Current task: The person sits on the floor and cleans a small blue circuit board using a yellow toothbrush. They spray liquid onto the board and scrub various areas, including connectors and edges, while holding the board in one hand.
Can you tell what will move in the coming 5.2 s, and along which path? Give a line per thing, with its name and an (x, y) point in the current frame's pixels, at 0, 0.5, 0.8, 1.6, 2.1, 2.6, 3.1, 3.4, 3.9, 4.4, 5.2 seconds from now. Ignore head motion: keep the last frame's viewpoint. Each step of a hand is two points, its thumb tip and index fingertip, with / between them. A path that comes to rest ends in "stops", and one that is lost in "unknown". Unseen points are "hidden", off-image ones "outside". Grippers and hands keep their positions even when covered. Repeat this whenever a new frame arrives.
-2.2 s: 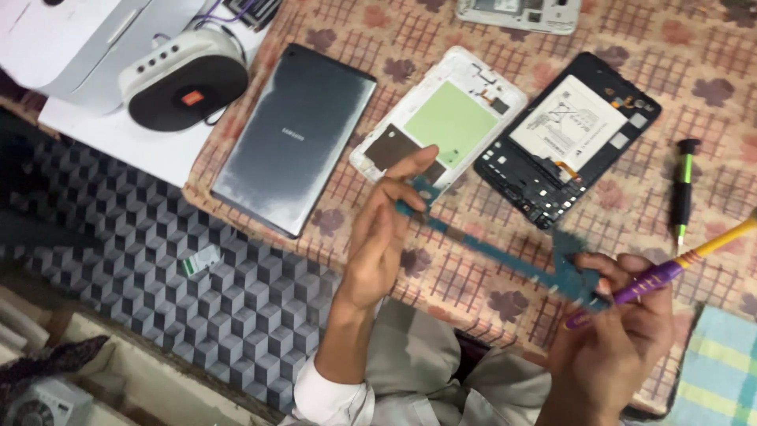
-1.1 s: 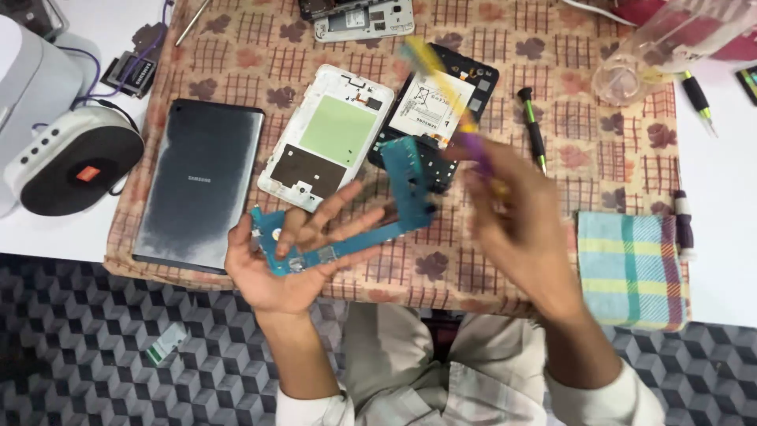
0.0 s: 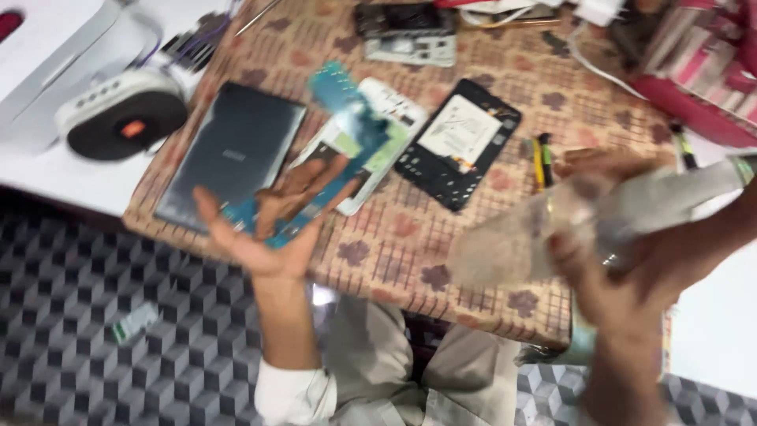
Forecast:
blue circuit board: (328, 193) (303, 176) (286, 185) (235, 246) (185, 225) (172, 198) (184, 223) (218, 209) (269, 223) (363, 207) (384, 208)
clear plastic spray bottle: (585, 219) (360, 222) (345, 205) (317, 209) (303, 220) (240, 297) (201, 353) (173, 377) (251, 342) (440, 217) (625, 95)
left hand: (202, 194)/(272, 247) (170, 170)/(242, 228) (158, 198)/(237, 243) (64, 279)/(167, 314) outside/(134, 317) (5, 253)/(131, 291) (11, 246)/(140, 299) (67, 219)/(159, 277) (185, 217)/(227, 248) (271, 201)/(296, 247) (282, 196)/(314, 243)
right hand: (559, 214)/(724, 160) (339, 217)/(361, 134) (319, 202)/(361, 115) (305, 198)/(309, 118) (300, 204)/(299, 139) (247, 274)/(220, 217) (227, 320)/(191, 270) (199, 344)/(165, 295) (246, 306)/(240, 254) (374, 161)/(390, 129) (657, 60)/(663, 75)

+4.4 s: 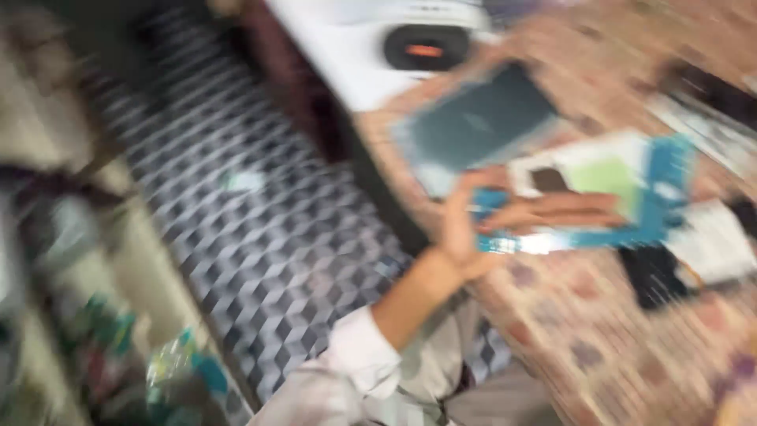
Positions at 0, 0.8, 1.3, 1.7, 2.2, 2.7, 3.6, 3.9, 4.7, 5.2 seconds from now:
blue circuit board: (585, 239) (592, 252) (608, 259) (600, 267) (603, 271) (589, 273) (582, 286) (581, 284) (579, 288) (576, 293)
yellow and purple toothbrush: outside outside outside (728, 353) (585, 305) (557, 321) (522, 290) (520, 285) (516, 297) (515, 300)
clear plastic spray bottle: (745, 322) outside outside outside hidden hidden hidden hidden hidden hidden
left hand: (495, 174)/(482, 227) (516, 178)/(507, 236) (545, 181)/(523, 234) (551, 182)/(519, 237) (546, 193)/(565, 225) (516, 166)/(589, 200) (513, 167)/(585, 222) (515, 171)/(578, 233) (490, 159)/(603, 207) (505, 163)/(599, 220)
right hand: (636, 208)/(666, 188) outside (701, 363)/(742, 375) (688, 380)/(688, 368) (581, 328)/(592, 309) (542, 347)/(562, 320) (511, 315)/(528, 292) (507, 320)/(523, 299) stops

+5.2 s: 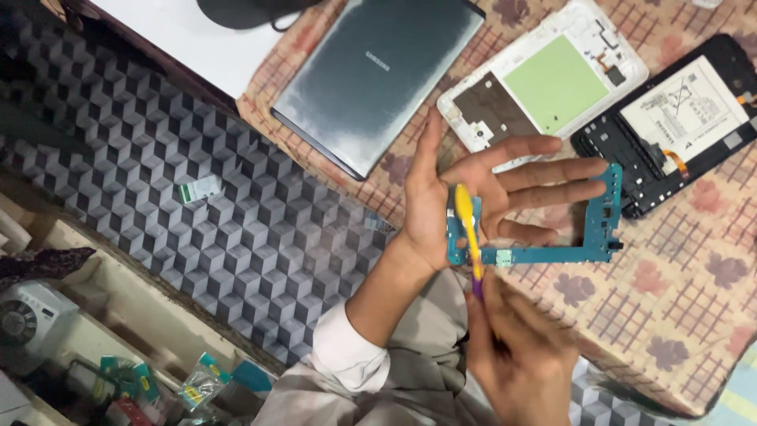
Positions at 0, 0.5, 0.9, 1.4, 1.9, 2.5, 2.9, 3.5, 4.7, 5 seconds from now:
yellow and purple toothbrush: (477, 277) (514, 280) (515, 263) (516, 273) (518, 272) (482, 279) (486, 280) (479, 287) (488, 304) (482, 307)
left hand: (422, 110)/(553, 154) (421, 110)/(557, 161) (426, 109)/(560, 162) (424, 106)/(554, 161) (424, 104)/(552, 160) (428, 113)/(546, 168) (427, 117)/(546, 173) (432, 116)/(553, 170) (427, 114)/(550, 163) (426, 118)/(537, 166)
right hand: (479, 297)/(492, 270) (520, 304)/(518, 273) (534, 286)/(536, 257) (523, 294)/(526, 265) (525, 292)/(527, 259) (484, 305)/(495, 282) (485, 309)/(497, 282) (478, 303)/(491, 282) (486, 319)/(498, 296) (482, 320)/(495, 293)

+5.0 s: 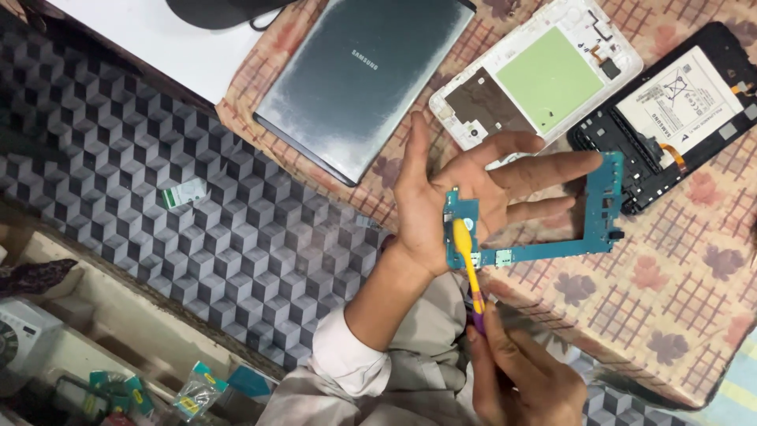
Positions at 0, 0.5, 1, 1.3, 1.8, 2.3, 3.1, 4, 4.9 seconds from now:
yellow and purple toothbrush: (478, 305) (499, 277) (501, 272) (487, 302) (478, 310) (483, 316) (481, 323) (517, 306) (546, 293)
left hand: (411, 114)/(529, 162) (432, 121)/(535, 170) (429, 119)/(536, 164) (409, 123)/(524, 158) (402, 118)/(543, 135) (397, 115)/(532, 138) (424, 111)/(543, 179) (433, 128)/(550, 139) (467, 216)/(537, 157)
right hand: (478, 318)/(490, 291) (493, 307)/(508, 286) (498, 302)/(514, 277) (481, 328)/(495, 300) (475, 325)/(486, 302) (477, 333)/(490, 308) (473, 332)/(486, 309) (519, 323)/(526, 296) (569, 313)/(562, 292)

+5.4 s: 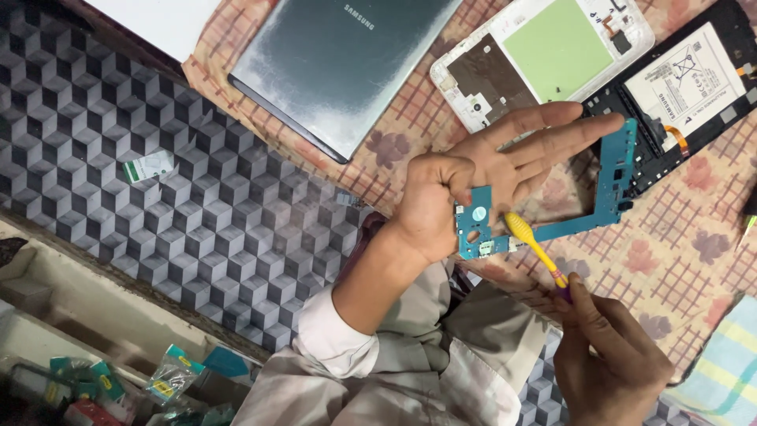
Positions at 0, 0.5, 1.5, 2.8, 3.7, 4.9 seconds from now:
yellow and purple toothbrush: (559, 280) (516, 265) (521, 280) (482, 287) (468, 280) (480, 298)
left hand: (469, 197)/(553, 136) (474, 112)/(557, 138) (486, 108)/(533, 160) (396, 93)/(526, 140) (396, 90)/(521, 130) (398, 84)/(500, 132)
right hand: (570, 299)/(576, 277) (520, 291)/(532, 267) (546, 290)/(553, 275) (491, 303)/(494, 304) (474, 289)/(490, 294) (487, 319)/(498, 323)

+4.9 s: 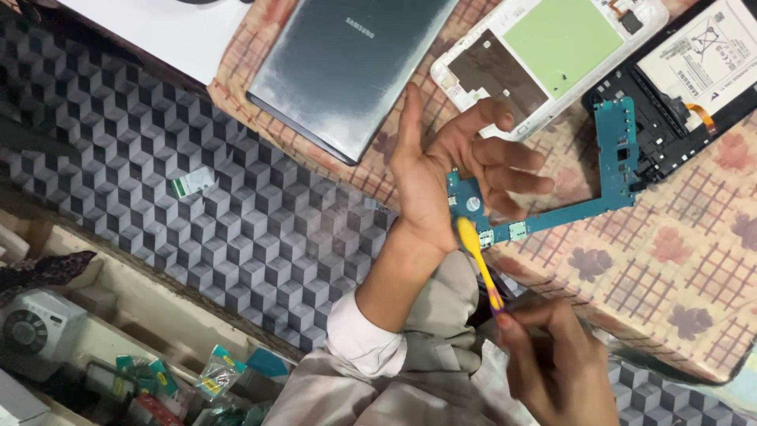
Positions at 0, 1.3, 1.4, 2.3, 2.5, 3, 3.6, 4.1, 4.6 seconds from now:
blue circuit board: (556, 217) (562, 217) (564, 221) (571, 214) (564, 213) (561, 213) (563, 206) stops
yellow and purple toothbrush: (496, 301) (509, 303) (500, 290) (545, 242) (578, 227) (486, 264) (457, 297) (458, 301) (461, 288)
left hand: (402, 90)/(498, 130) (441, 95)/(501, 145) (446, 95)/(508, 147) (436, 95)/(527, 126) (458, 95)/(537, 128) (444, 92)/(493, 186) (445, 95)/(484, 191) (438, 89)/(481, 194) (432, 93)/(480, 196)
right hand: (502, 322)/(515, 326) (519, 317)/(531, 318) (515, 316)/(529, 319) (513, 233)/(539, 212) (535, 238)/(567, 217) (482, 295)/(469, 292) (457, 307)/(438, 311) (457, 308)/(438, 312) (465, 307)/(441, 312)

